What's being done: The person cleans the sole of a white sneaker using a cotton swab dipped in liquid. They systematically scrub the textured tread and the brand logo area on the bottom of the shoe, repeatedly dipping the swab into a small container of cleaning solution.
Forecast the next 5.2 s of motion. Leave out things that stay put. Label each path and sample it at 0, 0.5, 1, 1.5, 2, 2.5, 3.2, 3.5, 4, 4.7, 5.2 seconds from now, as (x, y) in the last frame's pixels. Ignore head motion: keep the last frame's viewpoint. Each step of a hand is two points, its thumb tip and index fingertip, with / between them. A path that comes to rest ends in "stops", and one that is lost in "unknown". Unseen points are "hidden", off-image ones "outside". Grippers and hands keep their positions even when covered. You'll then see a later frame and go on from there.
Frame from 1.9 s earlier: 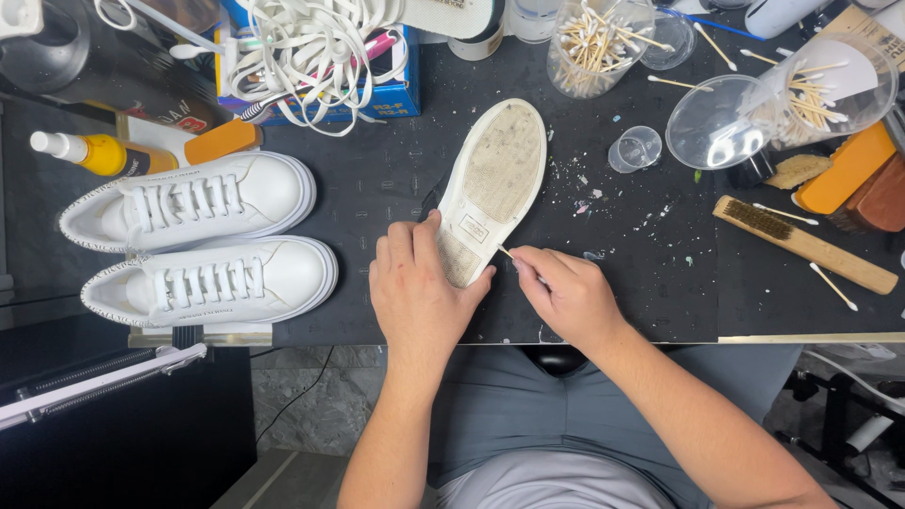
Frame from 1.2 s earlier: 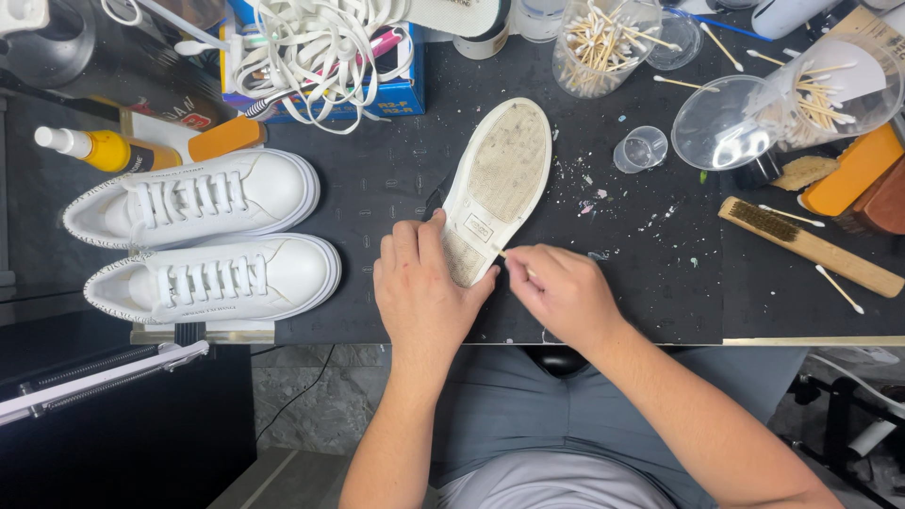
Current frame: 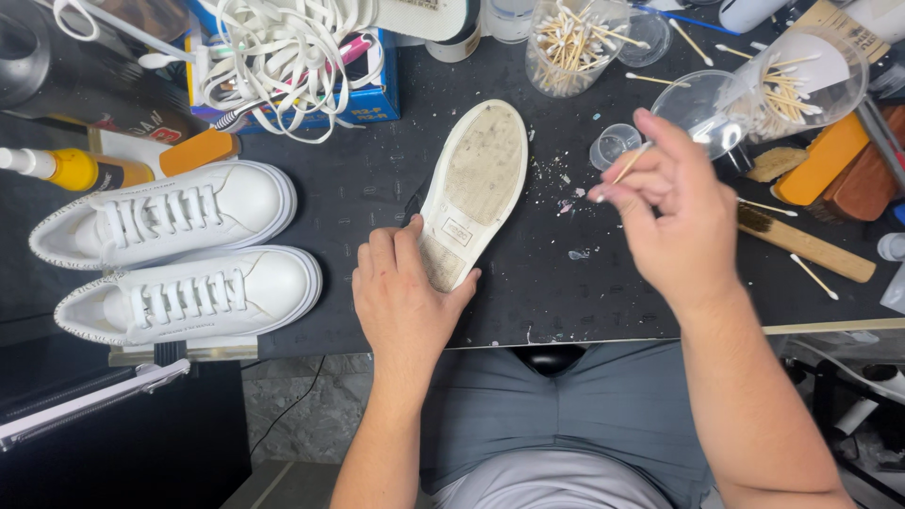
sneaker with dirty white sole: (465, 204) (463, 202) (463, 203) (462, 202) (462, 205) (461, 206) (463, 204) (460, 204) (462, 236) stops
wooden cotton swab: (625, 170) (623, 146) (629, 144) (504, 244) (494, 262) (500, 250) (497, 253) (496, 245) (491, 241) (485, 237) (485, 233)
left hand: (474, 279)/(415, 217) (473, 279)/(414, 217) (473, 279)/(415, 217) (471, 280)/(410, 218) (471, 280)/(412, 220) (472, 281)/(411, 221) (474, 280)/(414, 218) (470, 282)/(411, 220) (435, 300)/(421, 217) stops
right hand: (611, 186)/(643, 119) (620, 147)/(614, 137) (632, 144)/(631, 134) (512, 252)/(514, 240) (498, 263)/(491, 251) (503, 260)/(496, 246) (501, 254)/(497, 240) (503, 252)/(498, 240) (483, 246)/(488, 238) stops

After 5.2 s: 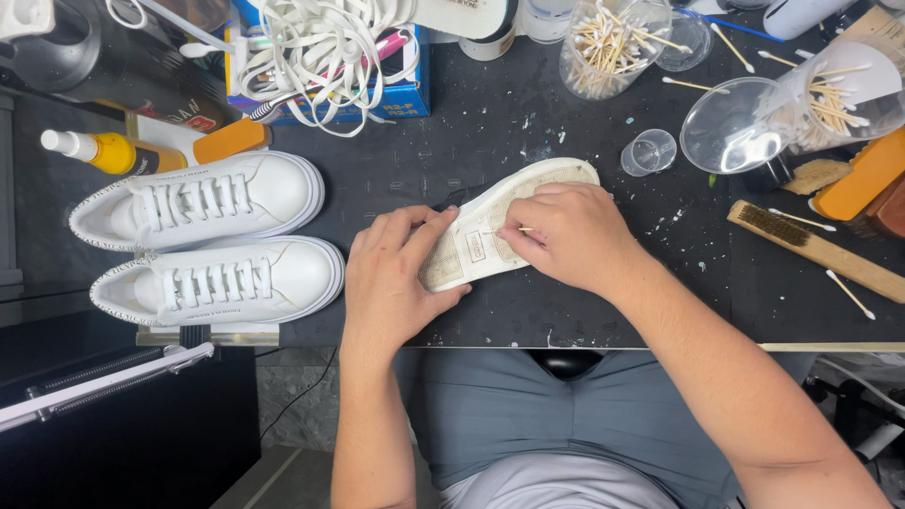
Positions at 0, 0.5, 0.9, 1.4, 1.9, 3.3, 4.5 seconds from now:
wooden cotton swab: (515, 230) (689, 142) (662, 147) (552, 244) (534, 238) (530, 246) (510, 222)
right hand: (506, 242)/(521, 238) (681, 148)/(686, 141) (670, 155)/(670, 155) (550, 248)/(547, 234) (523, 247)/(523, 235) (517, 249)/(521, 244) (507, 228)/(518, 224)

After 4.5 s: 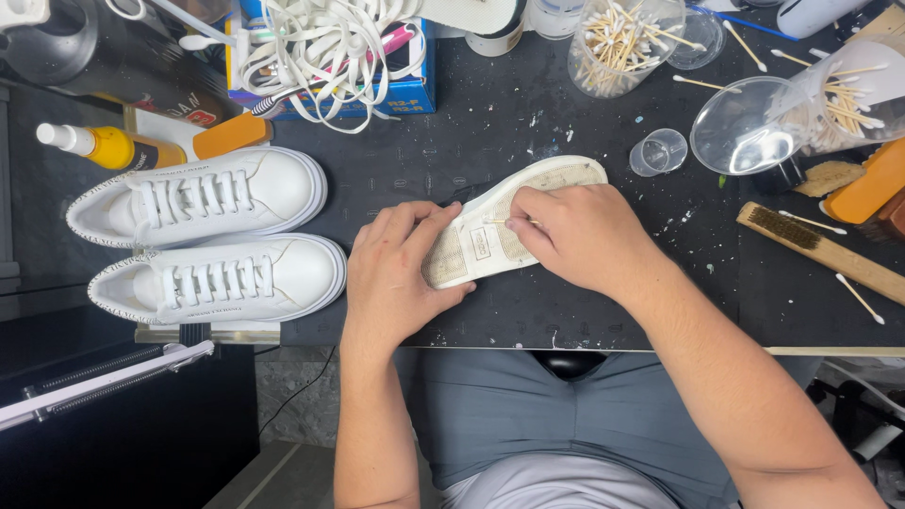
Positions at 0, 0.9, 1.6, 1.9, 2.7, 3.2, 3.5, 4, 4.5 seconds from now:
wooden cotton swab: (516, 221) (716, 56) hidden hidden hidden hidden hidden hidden hidden
wooden cotton swab: hidden hidden hidden hidden (731, 203) (686, 150) (662, 150) (633, 173) (492, 216)
right hand: (513, 227)/(524, 223) (722, 69)/(729, 64) (815, 115)/(828, 79) (833, 105)/(839, 79) (724, 204)/(722, 190) (702, 150)/(685, 137) (676, 143)/(661, 139) (648, 186)/(642, 163) (503, 226)/(485, 217)

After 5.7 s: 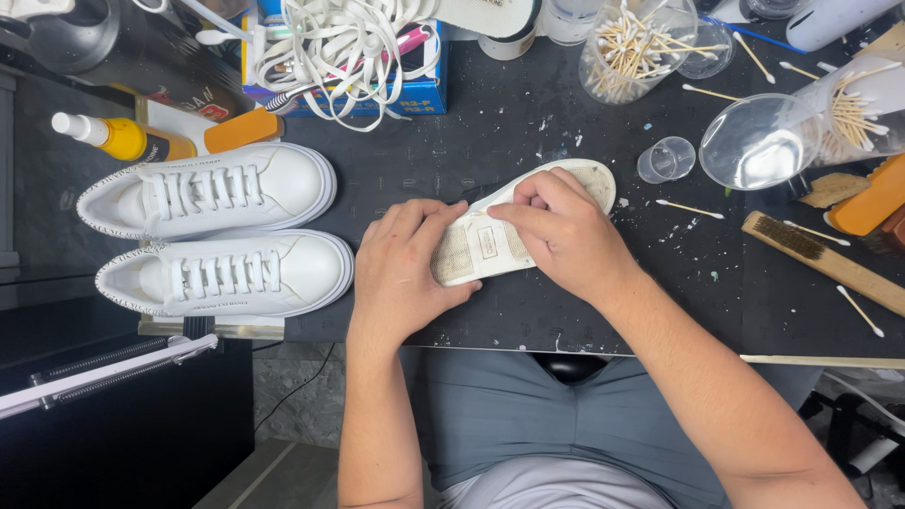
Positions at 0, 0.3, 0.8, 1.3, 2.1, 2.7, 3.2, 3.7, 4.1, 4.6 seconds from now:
wooden cotton swab: (502, 211) (498, 221) (525, 234) (528, 233) (511, 227) (511, 228) (676, 160) (678, 161) (652, 190) (522, 228)
right hand: (514, 231)/(489, 217) (509, 234)/(485, 223) (527, 247)/(499, 238) (529, 248)/(504, 235) (519, 248)/(496, 236) (519, 250)/(490, 235) (673, 171)/(672, 165) (679, 168)/(687, 162) (650, 205)/(651, 187) (516, 237)/(512, 225)

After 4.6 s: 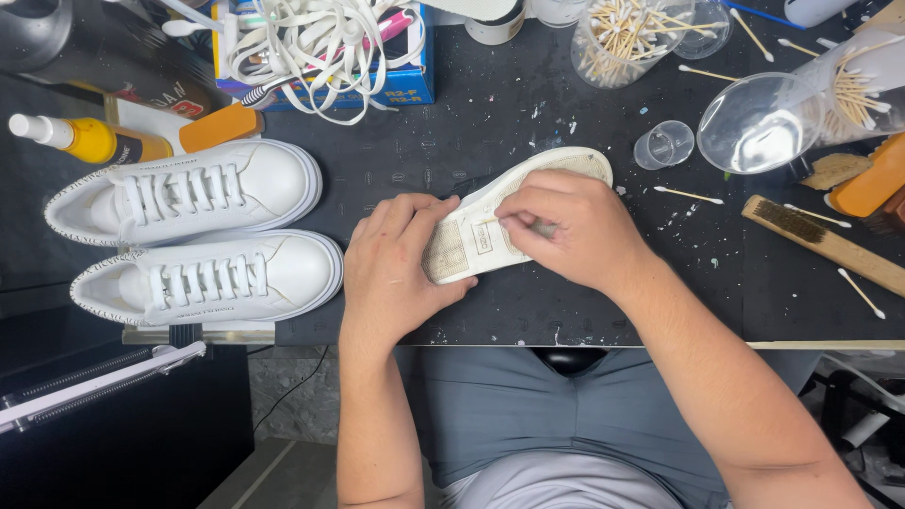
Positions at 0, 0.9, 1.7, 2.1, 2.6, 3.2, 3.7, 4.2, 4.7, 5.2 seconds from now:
sneaker with dirty white sole: (501, 225) (500, 224) (496, 223) (497, 227) (469, 234) (437, 242) (514, 233) (538, 222) (530, 220) (525, 229)
wooden cotton swab: (512, 219) (504, 230) (526, 256) (700, 264) (705, 255) (709, 258) (722, 255) (713, 150) (715, 132) (692, 226)
left hand: (467, 287)/(455, 203) (467, 287)/(455, 203) (471, 292)/(449, 185) (443, 295)/(400, 187) (440, 300)/(382, 248) (456, 319)/(365, 309) (574, 323)/(488, 293) (559, 349)/(619, 255) (518, 268)/(595, 225) (582, 276)/(603, 170)
right hand: (506, 229)/(502, 216) (504, 240)/(496, 233) (521, 262)/(518, 253) (693, 267)/(697, 255) (701, 260)/(704, 248) (706, 263)/(708, 249) (724, 257)/(730, 260) (712, 154)/(712, 142) (718, 129)/(719, 128) (687, 235)/(685, 218)

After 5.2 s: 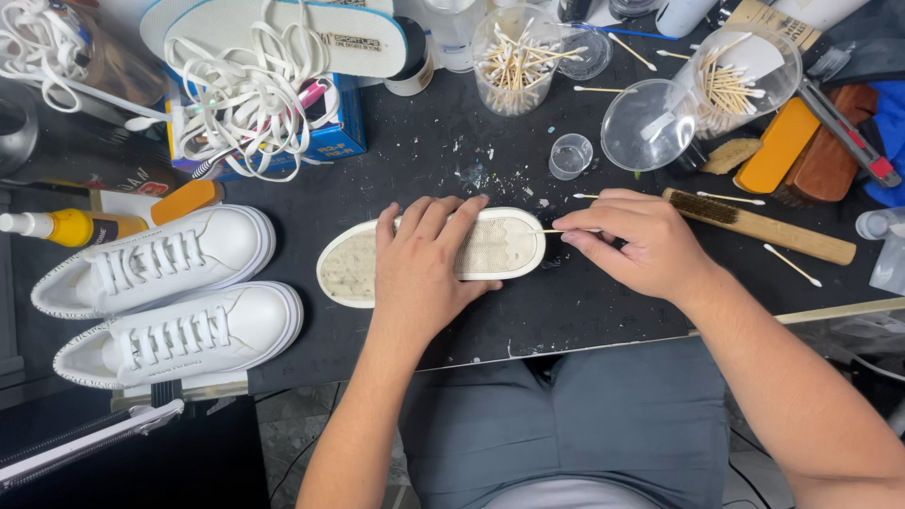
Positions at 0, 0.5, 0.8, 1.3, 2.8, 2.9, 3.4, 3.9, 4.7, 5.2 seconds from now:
wooden cotton swab: (570, 230) (562, 249) (563, 255) (559, 235) (563, 246) (559, 232) (556, 57) hidden hidden hidden
right hand: (569, 239)/(561, 225) (560, 254)/(547, 244) (561, 258)/(548, 246) (559, 242)/(548, 228) (561, 250)/(556, 240) (562, 245)/(559, 235) (558, 67)/(565, 59) (725, 100)/(724, 79) (763, 74)/(756, 62) (579, 144)/(579, 137)

